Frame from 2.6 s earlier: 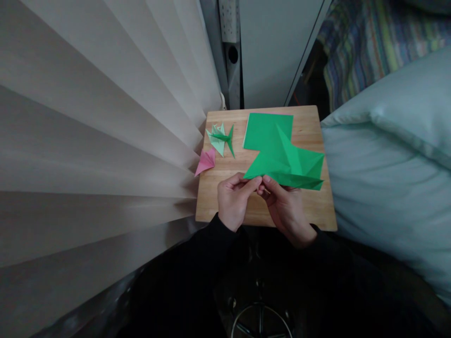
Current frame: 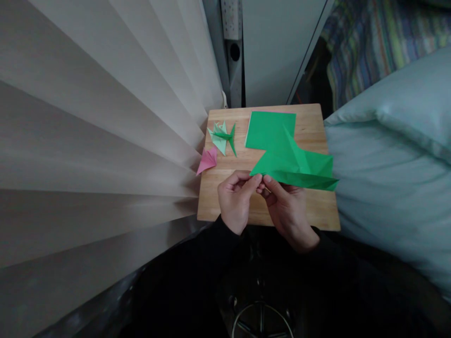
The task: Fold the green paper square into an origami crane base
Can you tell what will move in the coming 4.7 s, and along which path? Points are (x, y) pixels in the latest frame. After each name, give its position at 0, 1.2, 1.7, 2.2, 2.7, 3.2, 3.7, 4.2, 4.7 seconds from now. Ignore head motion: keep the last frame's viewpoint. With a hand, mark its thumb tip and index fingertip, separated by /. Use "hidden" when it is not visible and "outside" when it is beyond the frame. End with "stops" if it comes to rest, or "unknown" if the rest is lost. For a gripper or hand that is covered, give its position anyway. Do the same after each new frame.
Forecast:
creased green origami paper: (292, 165) (303, 160) (300, 166) (296, 161) (301, 160) (304, 162) (301, 165) stops
left hand: (264, 175)/(258, 182) (269, 177)/(246, 168) (264, 177)/(245, 172) (268, 177)/(248, 176) (267, 177)/(258, 185) (265, 176)/(258, 179) (256, 172)/(252, 187) (272, 177)/(264, 178) (270, 176)/(262, 177)

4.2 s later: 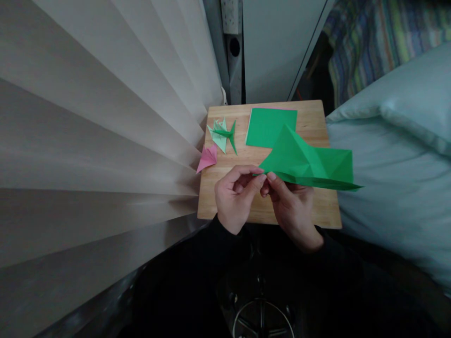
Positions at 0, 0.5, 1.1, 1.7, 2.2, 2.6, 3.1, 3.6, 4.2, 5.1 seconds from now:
creased green origami paper: (304, 161) (303, 162) (298, 160) (298, 160) (302, 161) (302, 164) (306, 161) (298, 159) (294, 160) (291, 161)
left hand: (274, 175)/(265, 175) (272, 174)/(263, 175) (270, 175)/(256, 174) (270, 175)/(250, 175) (267, 173)/(262, 176) (257, 168)/(250, 184) (249, 165)/(253, 168) (266, 175)/(260, 177) (270, 175)/(261, 181) (264, 175)/(256, 188)
right hand: (267, 173)/(270, 179) (270, 171)/(270, 180) (265, 174)/(269, 182) (265, 174)/(269, 181) (266, 173)/(271, 178) (265, 174)/(270, 180) (274, 168)/(278, 173) (265, 173)/(268, 181) stops

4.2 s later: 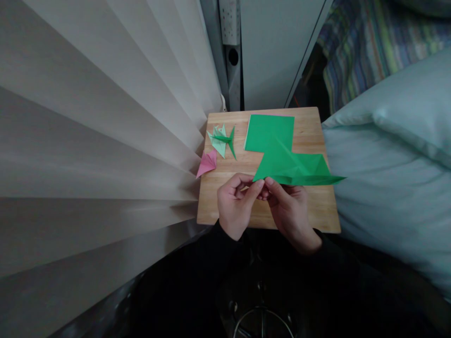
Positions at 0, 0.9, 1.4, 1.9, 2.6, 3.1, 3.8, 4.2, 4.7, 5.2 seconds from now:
creased green origami paper: (292, 166) (289, 167) (283, 162) (282, 162) (284, 160) (285, 163) (290, 162) (287, 162) (282, 159) (295, 173)
left hand: (269, 180)/(261, 187) (263, 180)/(255, 193) (266, 180)/(262, 189) (266, 178)/(262, 187) (265, 179)/(261, 186) (265, 178)/(258, 189) (256, 176)/(253, 183) (256, 173)/(251, 184) (252, 171)/(247, 184) (266, 178)/(258, 190)
right hand: (265, 179)/(267, 189) (265, 179)/(268, 187) (266, 178)/(267, 191) (264, 178)/(266, 189) (264, 178)/(267, 189) (263, 179)/(265, 189) (269, 175)/(272, 182) (268, 175)/(271, 182) (273, 173)/(275, 184) (261, 181)/(265, 192)

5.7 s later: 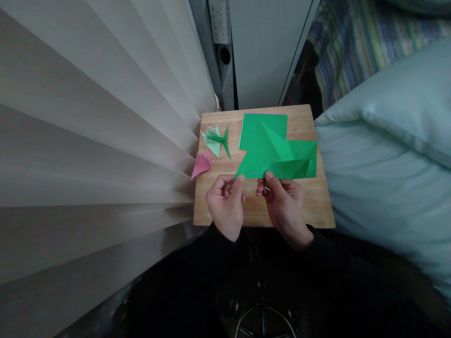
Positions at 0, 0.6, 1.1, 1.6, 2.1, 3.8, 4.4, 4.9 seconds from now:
creased green origami paper: (276, 156) (275, 160) (274, 161) (280, 160) (271, 158) (258, 174) (259, 196) (269, 195)
left hand: (244, 173)/(240, 186) (253, 177)/(249, 185) (257, 178)/(247, 190) (252, 177)/(248, 179) (248, 176)/(244, 185) (251, 186)/(248, 178) (255, 204)/(244, 186) (253, 184)/(238, 196)
right hand: (265, 173)/(262, 183) (257, 179)/(261, 187) (259, 178)/(262, 185) (264, 174)/(267, 184) (264, 174)/(270, 185) (276, 179)/(281, 178) (282, 184)/(290, 184) (294, 188)/(305, 191)

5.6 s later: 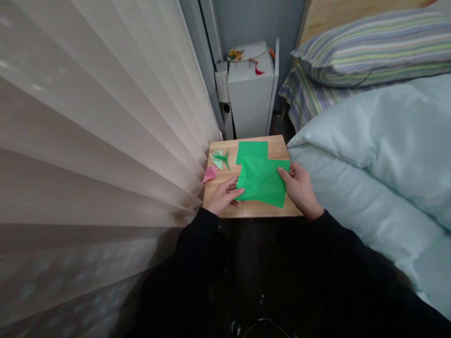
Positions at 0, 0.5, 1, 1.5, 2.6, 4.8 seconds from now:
creased green origami paper: (261, 181) (258, 171) (258, 177) (257, 174) (252, 187) (248, 177)
left hand: (247, 191)/(248, 181) (252, 195)/(244, 168) (247, 185)/(246, 177) (247, 182)/(243, 175) (247, 187)/(248, 187) unknown
right hand: (277, 168)/(278, 170) (268, 169)/(267, 167) (263, 173)/(261, 170) (261, 175)/(259, 172) (260, 176)/(257, 177) (266, 172)/(271, 172)

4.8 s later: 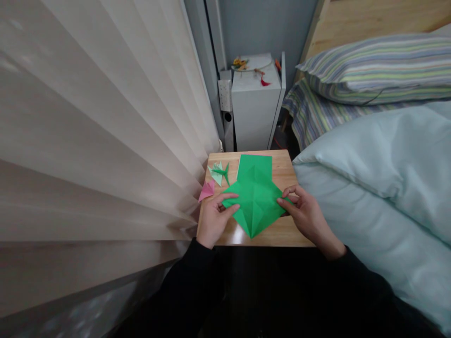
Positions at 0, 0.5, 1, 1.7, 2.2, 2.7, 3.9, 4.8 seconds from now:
creased green origami paper: (253, 201) (258, 204) (257, 200) (254, 202) (254, 217) (262, 216) (263, 195) (245, 212)
right hand: (276, 198)/(280, 197) (272, 207)/(273, 194) (275, 203)/(277, 195) (274, 204)/(274, 193) (267, 213)/(266, 214) (271, 206)/(273, 214) (275, 198)/(281, 196) (261, 215)/(257, 203)

